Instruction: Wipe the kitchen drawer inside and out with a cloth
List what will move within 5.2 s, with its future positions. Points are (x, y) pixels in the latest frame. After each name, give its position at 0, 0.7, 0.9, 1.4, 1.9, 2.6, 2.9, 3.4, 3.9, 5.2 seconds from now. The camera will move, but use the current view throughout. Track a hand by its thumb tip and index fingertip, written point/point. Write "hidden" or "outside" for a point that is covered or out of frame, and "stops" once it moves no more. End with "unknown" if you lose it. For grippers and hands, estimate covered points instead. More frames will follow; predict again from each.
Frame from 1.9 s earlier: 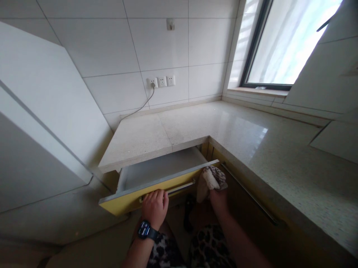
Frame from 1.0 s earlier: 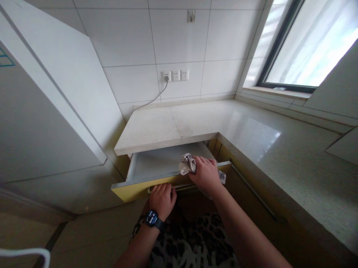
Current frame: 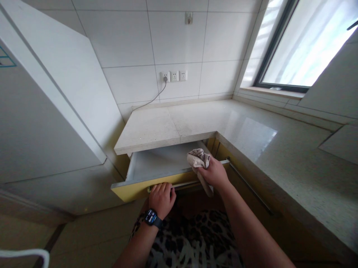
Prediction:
patterned white and brown cloth: (199, 160) (199, 161) (199, 161) (211, 158) (179, 162) (169, 165) (169, 165) (169, 165) (171, 174) (207, 154)
yellow-fronted kitchen drawer: (168, 170) (168, 170) (168, 170) (169, 169) (167, 170) (158, 173) (157, 173) (158, 173) (159, 174) (168, 173)
left hand: (172, 189)/(172, 191) (173, 189)/(172, 192) (173, 189)/(172, 192) (173, 190)/(172, 192) (172, 191)/(172, 190) (172, 192)/(172, 191) (172, 192)/(172, 191) (172, 193)/(172, 191) (171, 194)/(171, 191) (173, 198)/(174, 198)
right hand: (199, 166)/(201, 160) (200, 167)/(201, 161) (200, 167)/(201, 160) (211, 158)/(215, 155) (180, 167)/(186, 162) (171, 172)/(175, 165) (171, 172)/(176, 165) (171, 173)/(176, 165) (173, 182)/(176, 168) (209, 156)/(211, 151)

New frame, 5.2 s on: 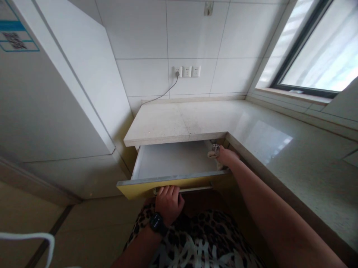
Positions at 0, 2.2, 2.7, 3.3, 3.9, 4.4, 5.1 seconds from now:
patterned white and brown cloth: (215, 154) hidden hidden (220, 153) (216, 146) (220, 153) (219, 150)
yellow-fronted kitchen drawer: (175, 170) (178, 180) stops
left hand: (179, 194)/(180, 195) (190, 217)/(190, 211) (190, 216)/(189, 211) (190, 216)/(189, 211) (191, 217)/(189, 213) (189, 215)/(189, 210) (189, 214)/(188, 210)

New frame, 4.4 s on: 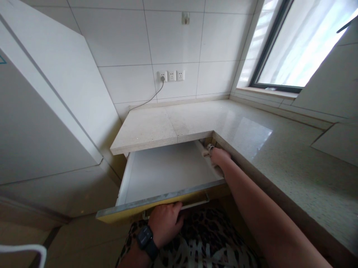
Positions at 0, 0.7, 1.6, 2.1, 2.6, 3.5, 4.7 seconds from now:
patterned white and brown cloth: (209, 152) (208, 149) (211, 154) (213, 156) (215, 160) (234, 177) (207, 198)
right hand: (212, 158)/(211, 156) (209, 155)/(210, 151) (212, 159)/(212, 155) (213, 162)/(212, 157) (219, 165)/(217, 159) (246, 189)/(243, 173) (218, 203)/(212, 189)

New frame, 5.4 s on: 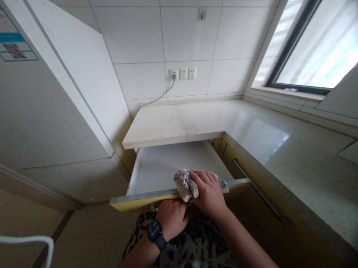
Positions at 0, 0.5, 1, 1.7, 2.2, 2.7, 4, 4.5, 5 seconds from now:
patterned white and brown cloth: (187, 184) (217, 182) (171, 193) (220, 180) (214, 187) (166, 198) hidden hidden (260, 187)
yellow-fronted kitchen drawer: (172, 177) (175, 179) (177, 170) (175, 178) (174, 179) (177, 170) (177, 179) (176, 177) (177, 167)
left hand: (185, 212)/(185, 211) (186, 210)/(185, 209) (188, 207)/(188, 195) (180, 210)/(182, 209) (175, 211)/(176, 210) (173, 216)/(174, 210) (171, 207)/(175, 202) (171, 207)/(175, 200) (172, 191)/(175, 187)
right hand: (196, 190)/(189, 174) (222, 188)/(219, 173) (178, 195)/(171, 182) (225, 184)/(223, 172) (218, 191)/(216, 179) (173, 200)/(167, 190) unknown

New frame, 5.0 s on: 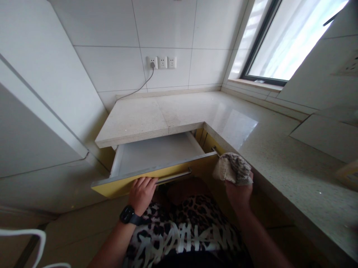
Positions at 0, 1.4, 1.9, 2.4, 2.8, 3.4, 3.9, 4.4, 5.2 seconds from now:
patterned white and brown cloth: (233, 169) (117, 185) (143, 174) (211, 157) (170, 180) (196, 170) (177, 160) (184, 155) (194, 164)
yellow-fronted kitchen drawer: (158, 161) (151, 154) stops
right hand: (223, 174)/(234, 165) (108, 193)/(106, 189) (144, 181)/(139, 171) (206, 160)/(209, 153) (169, 178)/(172, 170) (196, 166)/(198, 161) (179, 165)/(177, 155) (189, 161)/(187, 150) (193, 166)/(195, 160)

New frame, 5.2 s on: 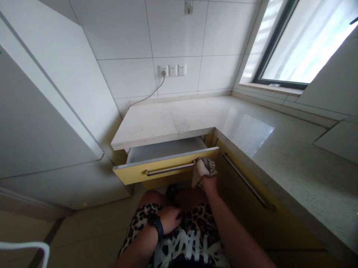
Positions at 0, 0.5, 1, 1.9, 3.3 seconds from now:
patterned white and brown cloth: (204, 170) (195, 158) (166, 167) (183, 165) (141, 161)
right hand: (203, 172)/(205, 166) (198, 165)/(199, 153) (166, 172)/(161, 163) (186, 170)/(182, 159) (145, 162)/(140, 156)

